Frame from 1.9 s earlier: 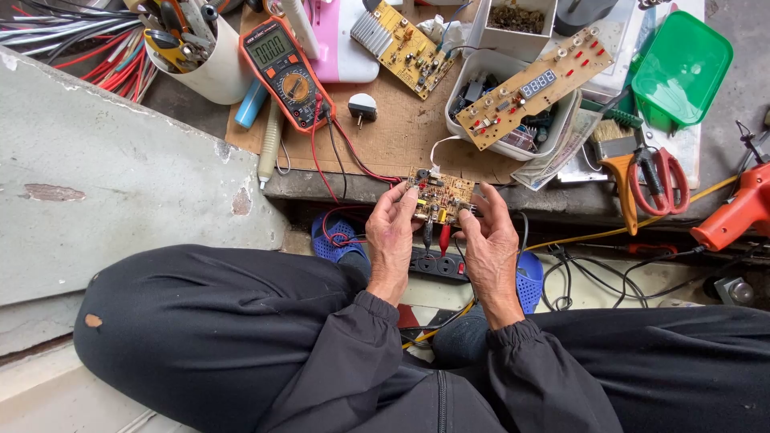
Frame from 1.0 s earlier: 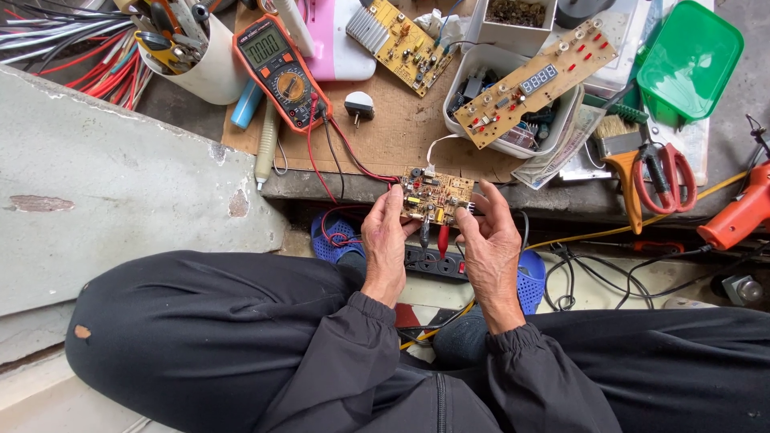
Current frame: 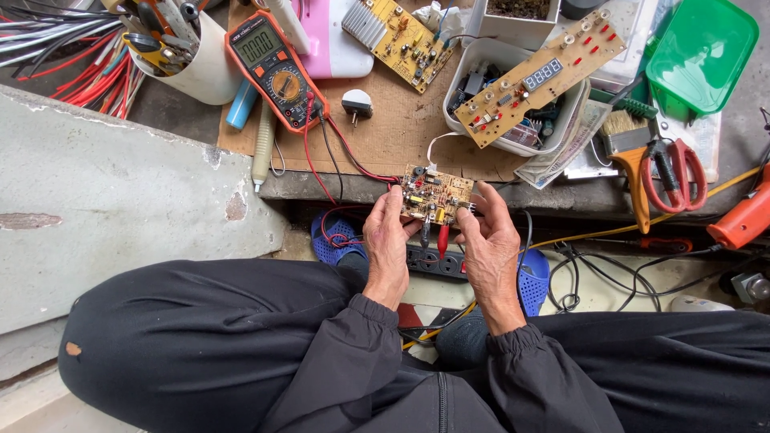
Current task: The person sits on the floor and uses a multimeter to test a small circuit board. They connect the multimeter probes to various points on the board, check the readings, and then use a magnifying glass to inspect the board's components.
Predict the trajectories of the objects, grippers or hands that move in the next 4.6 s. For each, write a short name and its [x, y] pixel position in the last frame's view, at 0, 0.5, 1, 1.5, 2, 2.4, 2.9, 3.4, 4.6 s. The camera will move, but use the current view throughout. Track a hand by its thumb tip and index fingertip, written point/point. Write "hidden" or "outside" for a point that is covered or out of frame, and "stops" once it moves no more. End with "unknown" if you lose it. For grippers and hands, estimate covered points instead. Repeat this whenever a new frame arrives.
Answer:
small circuit board with clip leads: [436, 197] [436, 198] [433, 196] [430, 195] [429, 198] [429, 198] [430, 195] [424, 171] [432, 161]
left hand: [399, 185]/[408, 189] [396, 185]/[405, 188] [394, 182]/[404, 184] [389, 182]/[402, 185] [386, 183]/[399, 185] [385, 183]/[398, 185] [394, 187]/[391, 184] [397, 173]/[390, 170] [498, 253]/[485, 228]
right hand: [462, 213]/[481, 182] [460, 213]/[483, 180] [454, 211]/[478, 179] [452, 209]/[473, 180] [449, 209]/[471, 180] [448, 209]/[468, 181] [446, 208]/[467, 179] [457, 193]/[472, 162] [589, 233]/[575, 238]

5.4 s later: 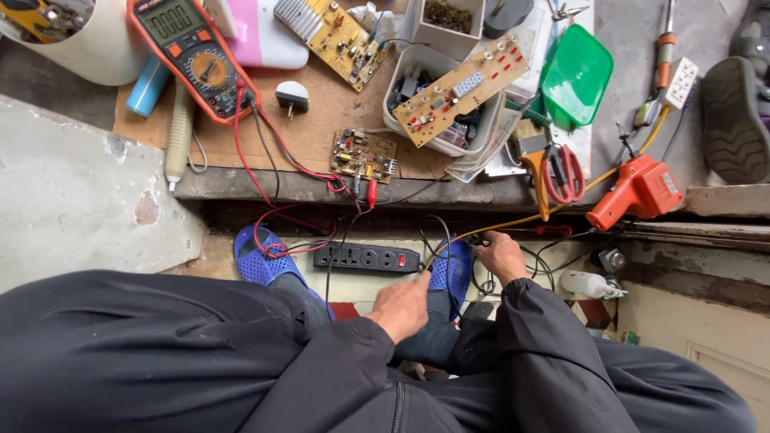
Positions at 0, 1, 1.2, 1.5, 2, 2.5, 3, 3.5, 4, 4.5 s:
long display circuit board: [462, 89] [462, 89] [462, 89] [462, 89] [462, 89] [462, 89] [462, 89] [462, 89] [448, 89] [452, 104]
black power plug: [479, 241] [401, 253] [398, 253] [395, 250] hidden hidden hidden [372, 264] stops
left hand: [417, 301]/[423, 275] [403, 302]/[399, 305] [382, 281]/[374, 258] [368, 288]/[362, 256] [366, 284]/[363, 250] [364, 277]/[361, 246] [373, 253]/[366, 256] [305, 35]/[294, 57] [366, 92]/[368, 87] [386, 99]/[374, 117]
right hand: [478, 249]/[484, 239] [398, 263]/[403, 258] [396, 264]/[401, 254] [393, 260]/[397, 254] [397, 253]/[401, 254] [392, 254]/[394, 250] [384, 251]/[386, 249] [399, 216]/[404, 211] [516, 168]/[511, 150] [452, 158]/[457, 163]

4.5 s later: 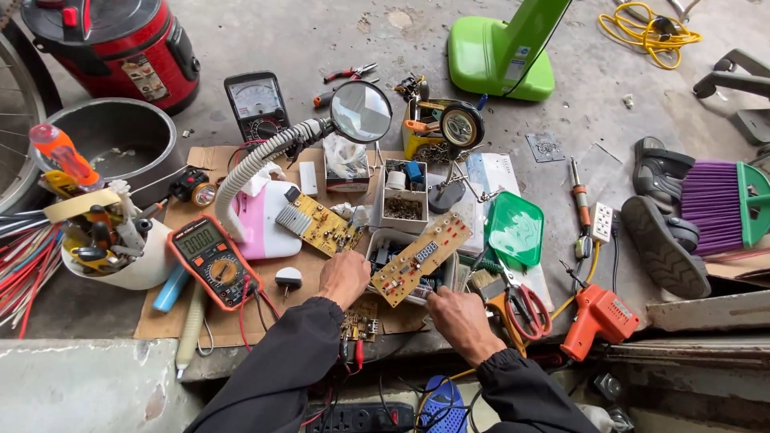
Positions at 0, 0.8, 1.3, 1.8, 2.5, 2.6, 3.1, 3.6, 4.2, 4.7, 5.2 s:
orange digital multimeter: [215, 263] [215, 263] [215, 263] [215, 263] [182, 275] [182, 270] [183, 248] [198, 266] stops
white plastic parts tub: [411, 266] [412, 249] [412, 243] [403, 248] stops
long display circuit board: [421, 257] [423, 235] [422, 229] [415, 234] stops
left hand: [367, 263]/[359, 278] [365, 248]/[364, 265] [364, 244]/[361, 260] [273, 247]/[272, 268] [244, 273]/[157, 282] [243, 269]/[161, 280] [245, 250]/[165, 265] [219, 307]/[237, 322] [253, 332]/[263, 337] [197, 273]/[198, 271] [244, 432]/[274, 409]
right hand: [430, 304]/[435, 307] [435, 277]/[440, 288] [437, 273]/[440, 280] [443, 275]/[444, 257] [372, 335]/[373, 306] [374, 336]/[376, 310] [364, 333]/[367, 306] [384, 324]/[376, 301] [368, 355]/[367, 345] [243, 414]/[238, 430] [263, 339]/[229, 339]

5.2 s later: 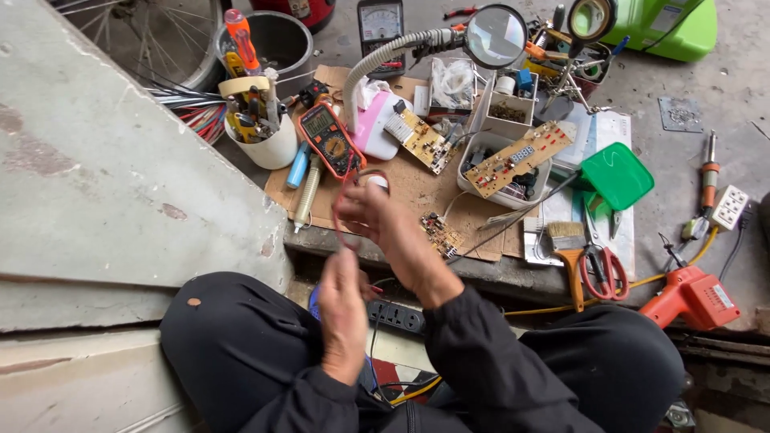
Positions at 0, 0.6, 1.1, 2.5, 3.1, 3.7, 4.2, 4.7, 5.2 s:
orange digital multimeter: [332, 142] [332, 142] [332, 142] [314, 145] [316, 146] [315, 148] [317, 145] [313, 133] [313, 133]
red multimeter probe: hidden [396, 275] [442, 214] [391, 257] [378, 272] [380, 279] [380, 278] [392, 254] [405, 272]
left hand: [344, 257]/[365, 255] [193, 151]/[207, 145] [313, 257]/[302, 221] [322, 162]/[310, 159] [320, 157]/[314, 162] [319, 158]/[316, 155] [318, 155]/[317, 151] [347, 153]/[348, 149] [408, 281]/[414, 253]
right hand: [373, 186]/[343, 192] [396, 316]/[402, 313] [426, 284]/[400, 269] [397, 304]/[384, 278] [385, 306]/[372, 289] [388, 312]/[376, 293] [388, 315]/[373, 294] [400, 286]/[386, 267] [425, 295]/[402, 265]

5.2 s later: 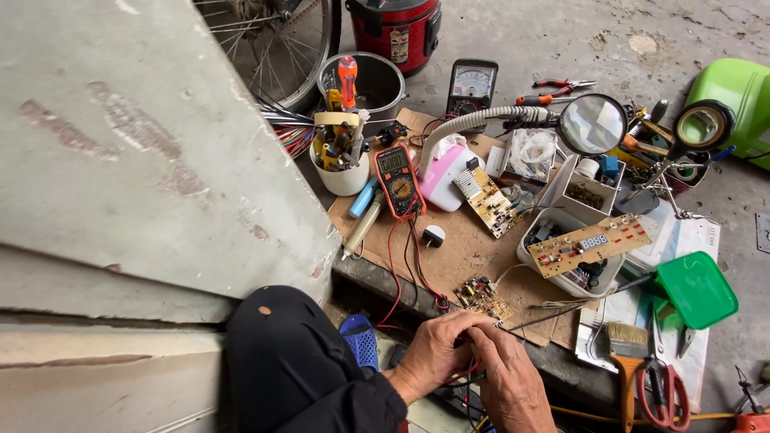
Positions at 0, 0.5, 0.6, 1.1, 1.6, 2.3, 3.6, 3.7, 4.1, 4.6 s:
orange digital multimeter: [399, 183] [399, 183] [399, 183] [402, 185] [397, 187] [403, 200] [396, 211] stops
red multimeter probe: [472, 339] [398, 254] [382, 250] hidden hidden [408, 210] [453, 281] [454, 281] [458, 281] [461, 284]
black multimeter probe: [462, 340] [541, 354] [544, 352] [520, 363] [498, 338] [528, 350] [510, 303] [510, 304] [508, 296] [502, 297]
left hand: [474, 350]/[488, 324] [411, 243]/[423, 252] [392, 238]/[400, 238] [423, 200]/[386, 210] [418, 207]/[381, 199] [410, 210]/[406, 202] [466, 277]/[466, 276] [469, 278]/[468, 275] [467, 280]/[465, 278] [468, 286]/[468, 282]
right hand: [485, 368]/[469, 331] [537, 332]/[545, 320] [542, 332]/[544, 320] [510, 338]/[505, 328] [503, 343]/[498, 336] [510, 338]/[517, 329] [504, 304]/[506, 295] [505, 306]/[506, 295] [508, 306]/[513, 300] [500, 312]/[504, 300]

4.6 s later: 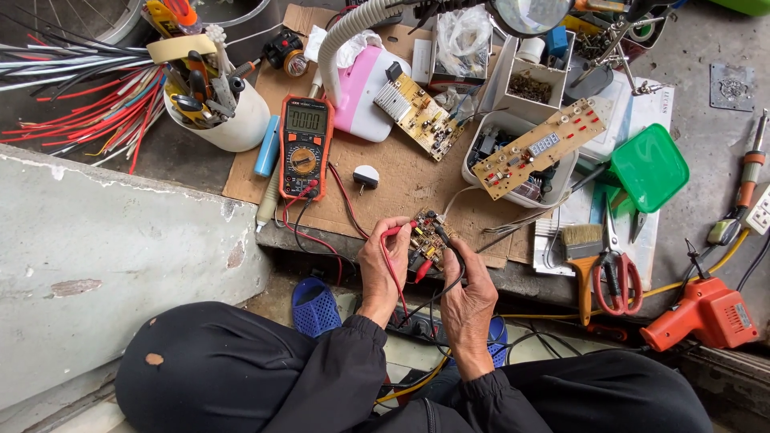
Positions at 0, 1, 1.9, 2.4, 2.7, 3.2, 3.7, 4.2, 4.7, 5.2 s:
right hand: [446, 259]/[450, 241] [443, 260]/[446, 241] [433, 250]/[434, 234] [430, 251]/[434, 237] [429, 251]/[433, 238] [430, 253]/[433, 239] [430, 254]/[433, 240] [433, 260]/[435, 243] stops

